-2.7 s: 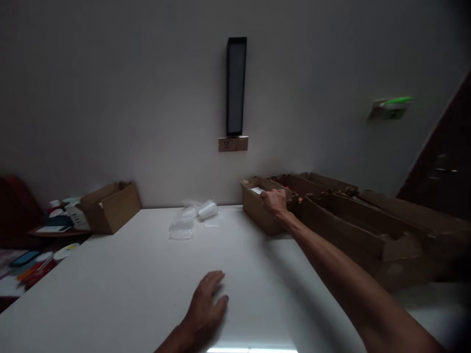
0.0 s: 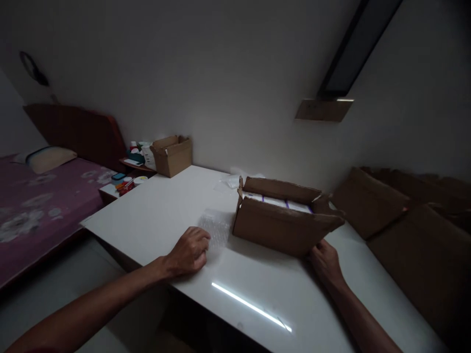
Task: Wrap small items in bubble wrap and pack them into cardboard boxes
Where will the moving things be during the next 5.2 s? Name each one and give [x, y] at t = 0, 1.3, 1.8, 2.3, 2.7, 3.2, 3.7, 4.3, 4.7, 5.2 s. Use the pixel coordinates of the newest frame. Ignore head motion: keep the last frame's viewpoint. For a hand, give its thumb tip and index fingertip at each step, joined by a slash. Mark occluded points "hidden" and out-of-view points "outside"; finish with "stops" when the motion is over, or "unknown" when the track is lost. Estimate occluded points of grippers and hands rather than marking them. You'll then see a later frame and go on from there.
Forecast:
long bubble wrap strip: [214, 233] [212, 275] [216, 259] [215, 247] [212, 240] [195, 186] [196, 202] stops
bubble wrap sheet: [230, 182] [230, 182] [230, 182] [230, 182] [230, 182] [230, 182] [230, 178] [220, 242] [223, 255] [225, 260]
left hand: [200, 252]/[206, 252] [217, 272]/[213, 278] [207, 273]/[215, 247] [208, 248]/[216, 242] [200, 250]/[209, 244] [211, 190]/[216, 187] [218, 177]/[219, 178] [213, 274]/[219, 276] [224, 290]/[229, 293] [214, 312]/[220, 284]
right hand: [307, 240]/[302, 240] [230, 297]/[227, 272] [234, 275]/[229, 259] [228, 270]/[223, 251] [225, 250]/[219, 240] unknown

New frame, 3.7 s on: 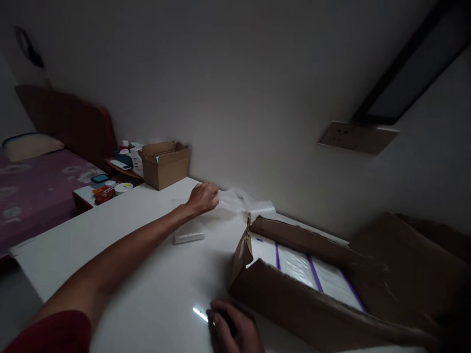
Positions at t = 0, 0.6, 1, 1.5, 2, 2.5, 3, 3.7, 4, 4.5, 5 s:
bubble wrap sheet: [229, 202] [203, 316] [205, 350] outside outside outside outside outside outside outside outside
left hand: [214, 202]/[216, 202] outside outside outside outside outside/[186, 306] outside/[206, 324] outside/[202, 337] outside outside outside

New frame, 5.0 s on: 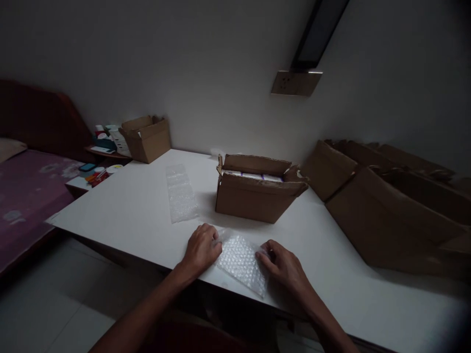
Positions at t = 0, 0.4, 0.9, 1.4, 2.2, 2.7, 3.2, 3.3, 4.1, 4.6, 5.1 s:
cardboard box of white and purple packs: [257, 190] [257, 190] [257, 190] [257, 190] [257, 190] [301, 183] [267, 205] [269, 204] [278, 141] [276, 171] [138, 183]
bubble wrap sheet: [240, 259] [242, 265] [274, 159] [263, 178] [260, 175] [296, 167] [263, 195] [264, 193] [267, 168] [269, 146] [145, 161]
left hand: [215, 242]/[217, 242] [215, 241]/[216, 231] [234, 167]/[248, 166] [241, 178]/[241, 182] [218, 188]/[218, 176] [253, 191]/[248, 166] [227, 220]/[224, 193] [228, 223]/[222, 192] [241, 173]/[225, 131] [228, 198]/[212, 149] [127, 204]/[94, 177]
right hand: [259, 252]/[264, 257] [264, 256]/[261, 243] [307, 153]/[303, 145] [279, 174]/[277, 178] [317, 196]/[315, 189] [312, 201]/[316, 197] [292, 217]/[293, 207] [295, 223]/[296, 210] [323, 176]/[323, 162] [298, 192]/[301, 178] [196, 194]/[197, 172]

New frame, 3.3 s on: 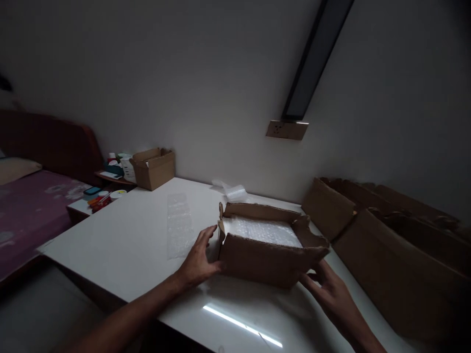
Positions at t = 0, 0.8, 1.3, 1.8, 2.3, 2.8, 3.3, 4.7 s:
cardboard box of white and purple packs: [266, 246] [270, 187] [270, 216] [138, 217] [103, 195] [114, 181] [115, 181] [121, 190]
bubble wrap sheet: [262, 232] [262, 208] [263, 189] [147, 192] [102, 183] [115, 174] [118, 173] hidden
cardboard box of red snack packets: [401, 275] [401, 275] [401, 275] hidden hidden hidden hidden [393, 317]
left hand: [224, 265]/[219, 228] [237, 214]/[224, 171] [224, 238]/[211, 186] [122, 236]/[96, 206] [106, 214]/[74, 201] [117, 204]/[92, 193] [117, 208]/[102, 198] [235, 284]/[236, 255]
right hand: [296, 270]/[296, 254] [315, 224]/[314, 208] [294, 237]/[295, 221] [193, 229]/[196, 206] [172, 234]/[169, 216] [130, 206]/[132, 196] [136, 215]/[137, 205] [406, 311]/[394, 313]

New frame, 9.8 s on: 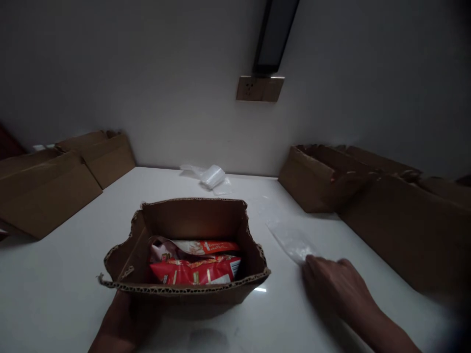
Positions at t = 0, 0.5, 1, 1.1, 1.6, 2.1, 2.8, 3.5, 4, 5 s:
long bubble wrap strip: [290, 240] [306, 264] [306, 264] [310, 270] outside outside [217, 351] [206, 352] [205, 340] [187, 345]
cardboard box of red snack packets: [190, 255] [202, 230] [218, 195] [218, 195] [218, 195] [218, 193] [212, 184] stops
left hand: [161, 295]/[155, 280] [179, 263]/[173, 239] [181, 253]/[173, 229] [183, 272]/[181, 246] outside outside outside outside [183, 329]/[189, 315] outside/[193, 332]
right hand: [306, 263]/[309, 274] [239, 259]/[233, 237] [332, 318]/[312, 284] [342, 326]/[323, 298] outside [224, 223]/[220, 216] [226, 248]/[217, 236] [219, 251]/[213, 242] outside/[230, 352] outside/[201, 345]

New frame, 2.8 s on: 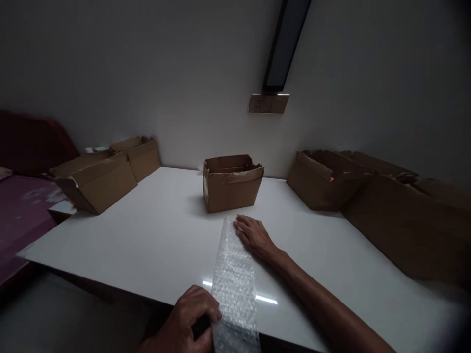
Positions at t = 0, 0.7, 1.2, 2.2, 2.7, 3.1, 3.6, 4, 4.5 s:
long bubble wrap strip: [235, 283] [227, 283] [228, 266] [217, 268] [209, 269] [208, 282] [208, 277] [217, 271] [240, 241]
left hand: [211, 324]/[216, 326] [210, 316]/[214, 318] [208, 277]/[213, 270] [211, 295]/[216, 275] [205, 277]/[209, 263] [199, 290]/[207, 273] [199, 282]/[195, 253] [214, 282]/[210, 246] [217, 189]/[222, 172]
right hand: [239, 231]/[232, 223] [234, 233]/[228, 227] [251, 309]/[244, 283] [234, 295]/[222, 285] [227, 293]/[219, 277] [229, 294]/[222, 276] [220, 281]/[216, 271] [221, 282]/[212, 272] [239, 236]/[238, 241]

